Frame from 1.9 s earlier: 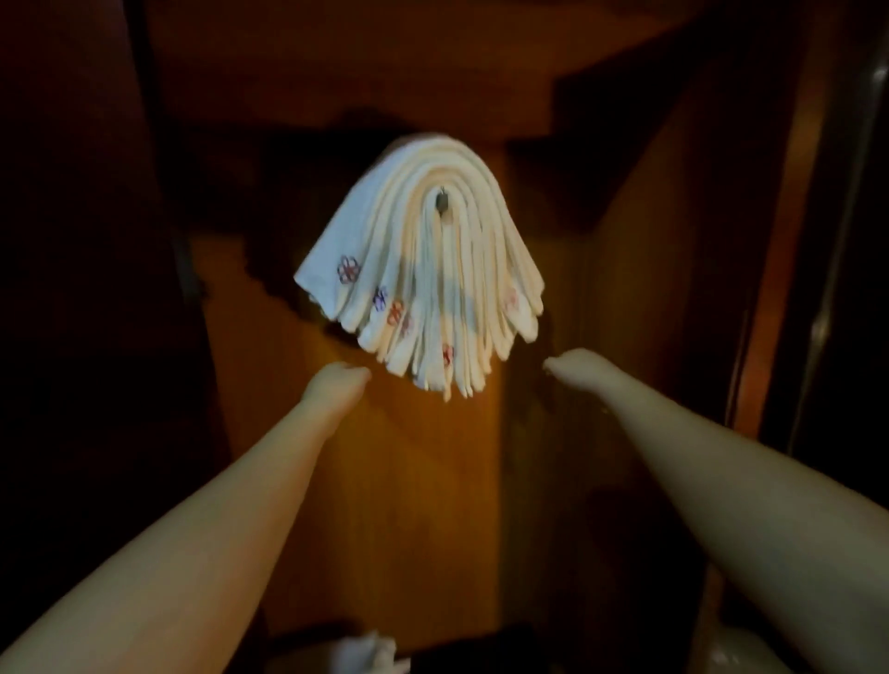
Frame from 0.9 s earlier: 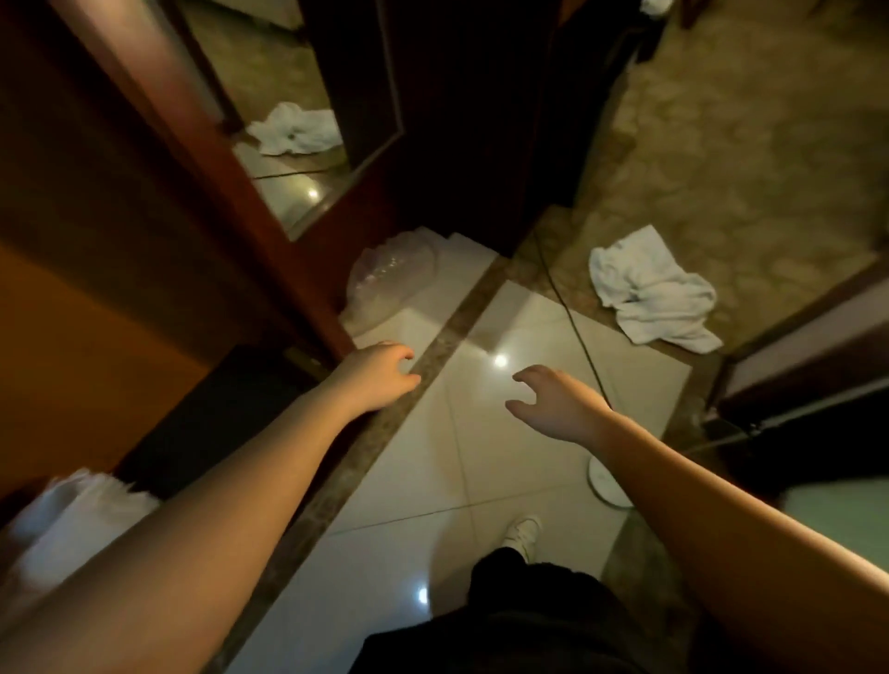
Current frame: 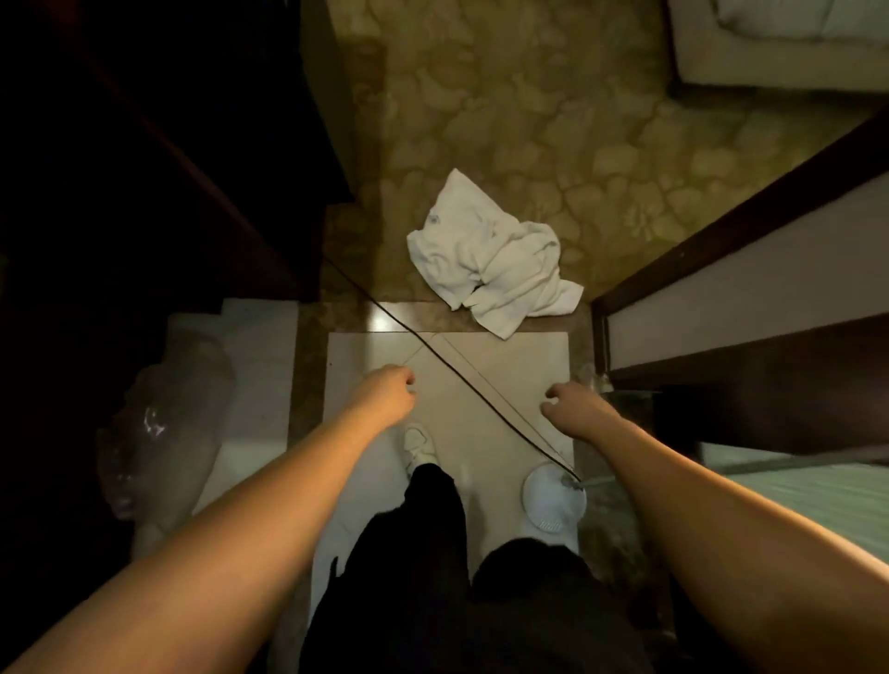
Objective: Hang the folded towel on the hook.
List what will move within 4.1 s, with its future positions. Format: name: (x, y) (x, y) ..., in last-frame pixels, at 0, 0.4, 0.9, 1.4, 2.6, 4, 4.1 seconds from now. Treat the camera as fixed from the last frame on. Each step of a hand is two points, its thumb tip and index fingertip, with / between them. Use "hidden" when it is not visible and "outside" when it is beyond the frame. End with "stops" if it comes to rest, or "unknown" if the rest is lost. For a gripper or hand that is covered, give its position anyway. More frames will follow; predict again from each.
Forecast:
white towel with red flower: (520, 282) (520, 282) (517, 269) (519, 270) (492, 108) hidden hidden
left hand: (412, 391)/(409, 377) (432, 316)/(430, 315) (465, 309)/(466, 310) (481, 316)/(482, 305) outside unknown
right hand: (541, 402)/(548, 393) (529, 336)/(536, 340) (505, 326)/(518, 336) (513, 317)/(513, 310) outside unknown

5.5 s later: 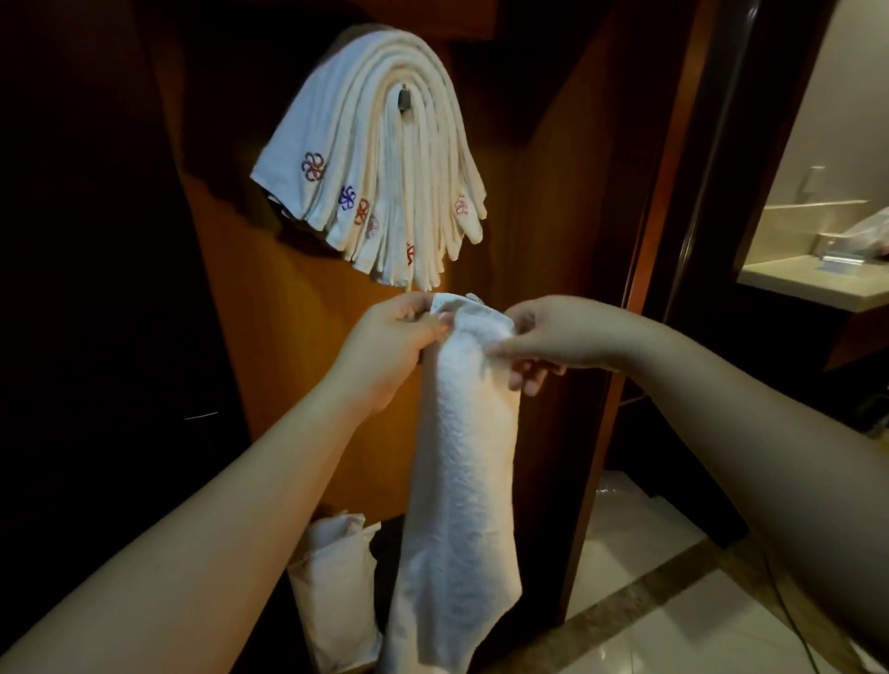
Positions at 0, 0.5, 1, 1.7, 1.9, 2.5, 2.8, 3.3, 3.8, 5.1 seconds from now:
white towel with red flower: (463, 486) (452, 454) (493, 451) (506, 469) (505, 471) (476, 499) (477, 553) (483, 565) (497, 576) (509, 506)
left hand: (446, 316)/(466, 309) (381, 302)/(400, 296) (400, 289)/(414, 281) (420, 294)/(436, 286) (416, 304)/(433, 292) (401, 345)/(415, 343) (419, 435)/(426, 433) (457, 455)/(465, 446) (498, 461)/(503, 431) (494, 369)/(508, 364)
right hand: (483, 343)/(489, 351) (542, 317)/(546, 313) (588, 268)/(582, 274) (611, 290)/(605, 317) (576, 310)/(560, 312) (538, 332)/(521, 350) (521, 416)/(504, 436) (513, 429)/(494, 429) (517, 419)/(473, 419) (533, 286)/(503, 306)

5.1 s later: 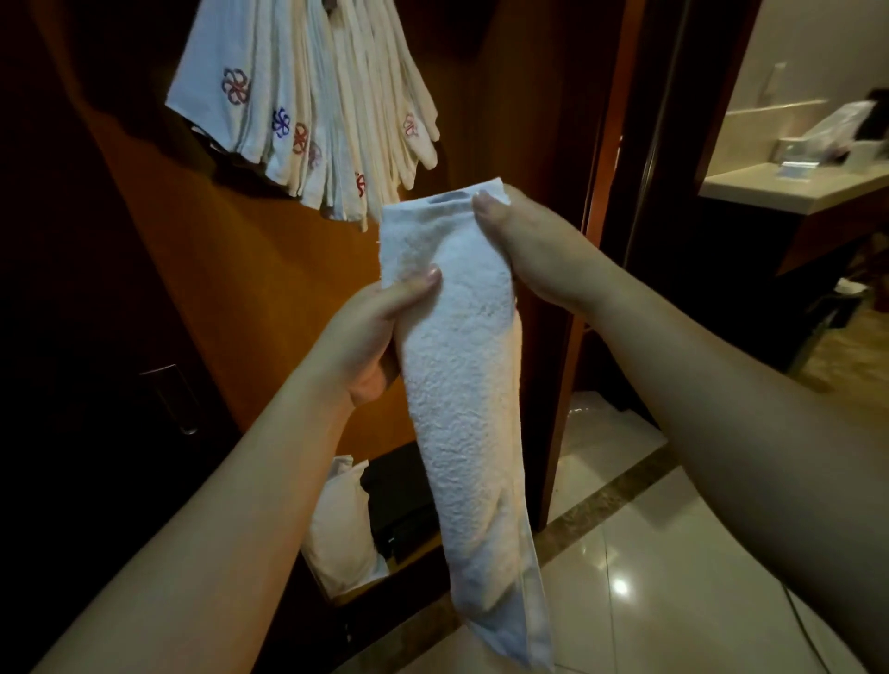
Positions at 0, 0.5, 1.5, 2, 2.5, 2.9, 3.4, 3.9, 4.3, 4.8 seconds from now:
white towel with red flower: (465, 410) (435, 394) (426, 381) (439, 372) (452, 417) (472, 423) (470, 323) (446, 270) (448, 284) (482, 250)
left hand: (440, 280)/(457, 276) (412, 225)/(415, 229) (400, 196)/(397, 195) (384, 186)/(394, 195) (395, 231)/(388, 248) (403, 286)/(397, 298) (396, 270)/(396, 262) (429, 282)/(429, 279) (472, 312)/(444, 297) (383, 340)/(381, 337)
right hand: (471, 186)/(444, 213) (475, 372)/(478, 356) (459, 376)/(457, 385) (443, 410)/(436, 395) (478, 436)/(435, 423) (487, 383)/(451, 397) (475, 197)/(449, 225) (423, 169)/(430, 207) (406, 191)/(416, 231) (506, 164)/(507, 197)

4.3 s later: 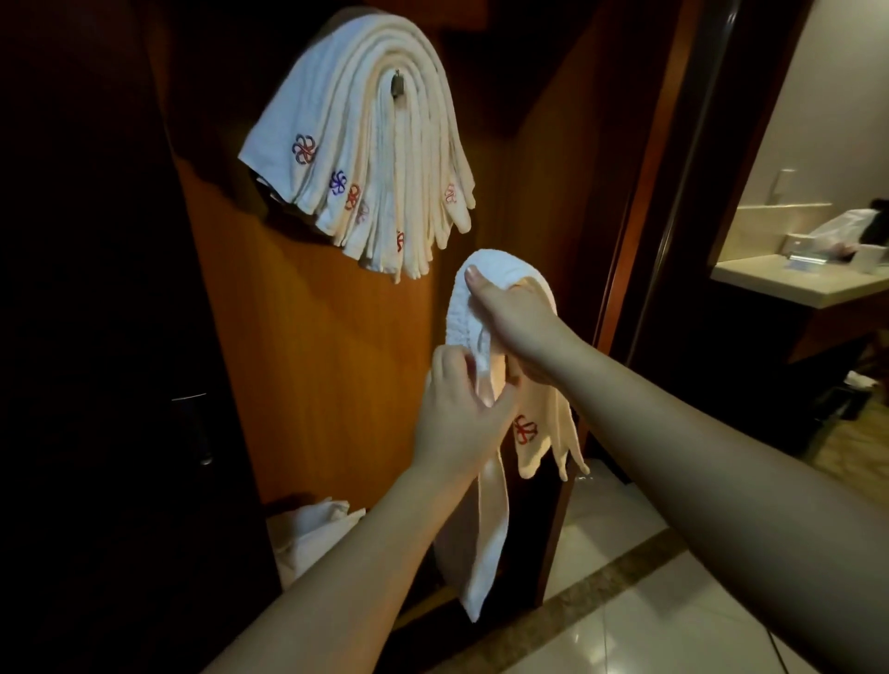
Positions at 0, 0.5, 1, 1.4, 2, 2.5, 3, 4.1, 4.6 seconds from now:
white towel with red flower: (489, 347) (521, 318) (533, 320) (516, 310) (496, 336) (512, 323) (485, 279) (427, 156) (411, 21)
left hand: (509, 377)/(485, 360) (413, 392)/(411, 389) (349, 390)/(352, 389) (321, 382)/(336, 358) (283, 372)/(292, 392) (382, 476)/(378, 438) (430, 381)/(437, 374) (336, 155)/(360, 161) outside/(339, 18)
right hand: (461, 262)/(461, 294) (553, 246)/(548, 273) (617, 255)/(626, 260) (620, 251)/(620, 246) (607, 285)/(597, 286) (604, 263)/(572, 258) (508, 194)/(490, 223) (513, 148)/(518, 169) (503, 27)/(505, 56)

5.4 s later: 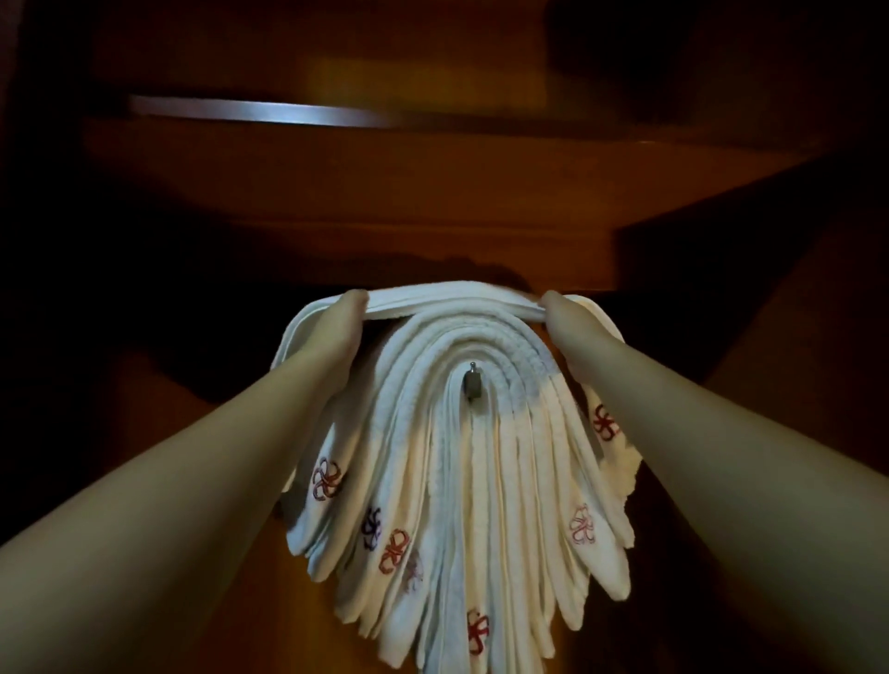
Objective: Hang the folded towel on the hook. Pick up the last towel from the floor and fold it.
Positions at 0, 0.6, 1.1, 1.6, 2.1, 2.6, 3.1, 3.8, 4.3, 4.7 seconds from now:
left hand: (371, 292)/(386, 322) (335, 345)/(351, 363) (347, 430)/(346, 436) (292, 510)/(296, 515) outside unknown
right hand: (545, 297)/(533, 319) (580, 359)/(568, 377) (575, 413)/(556, 428) (622, 503)/(618, 522) outside unknown

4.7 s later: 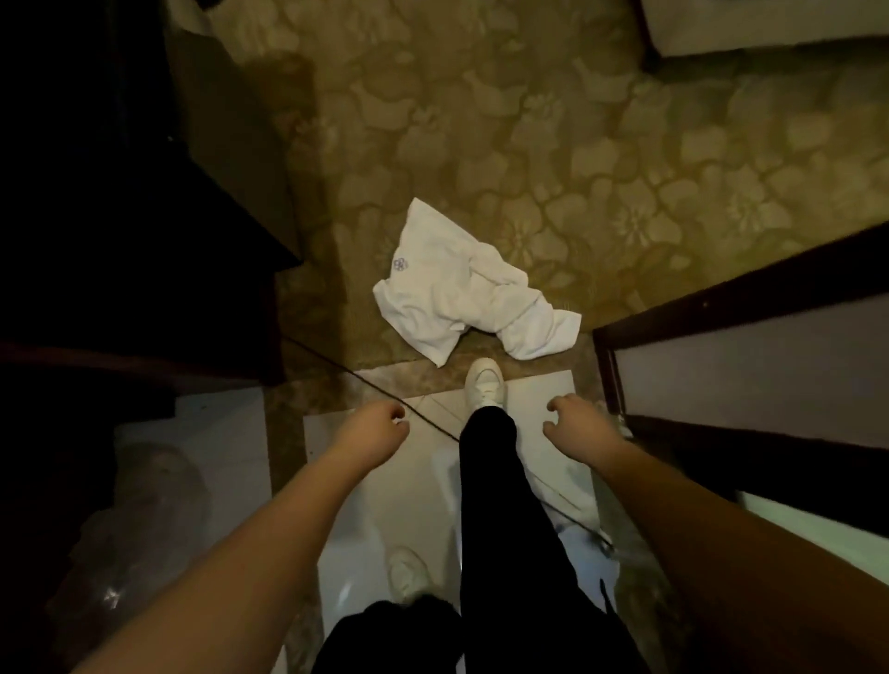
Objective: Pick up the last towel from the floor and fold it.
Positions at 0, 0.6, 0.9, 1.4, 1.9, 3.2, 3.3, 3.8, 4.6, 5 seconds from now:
white towel with dark emblem: (503, 306) (503, 306) (496, 295) (491, 294) (480, 264) hidden hidden hidden hidden hidden
left hand: (406, 420)/(402, 415) (439, 303)/(431, 303) (452, 299)/(432, 297) (470, 322)/(467, 329) (448, 252)/(452, 250) unknown
right hand: (543, 422)/(549, 410) (496, 310)/(500, 302) (471, 316)/(477, 305) (509, 322)/(503, 325) (524, 250)/(519, 259) unknown

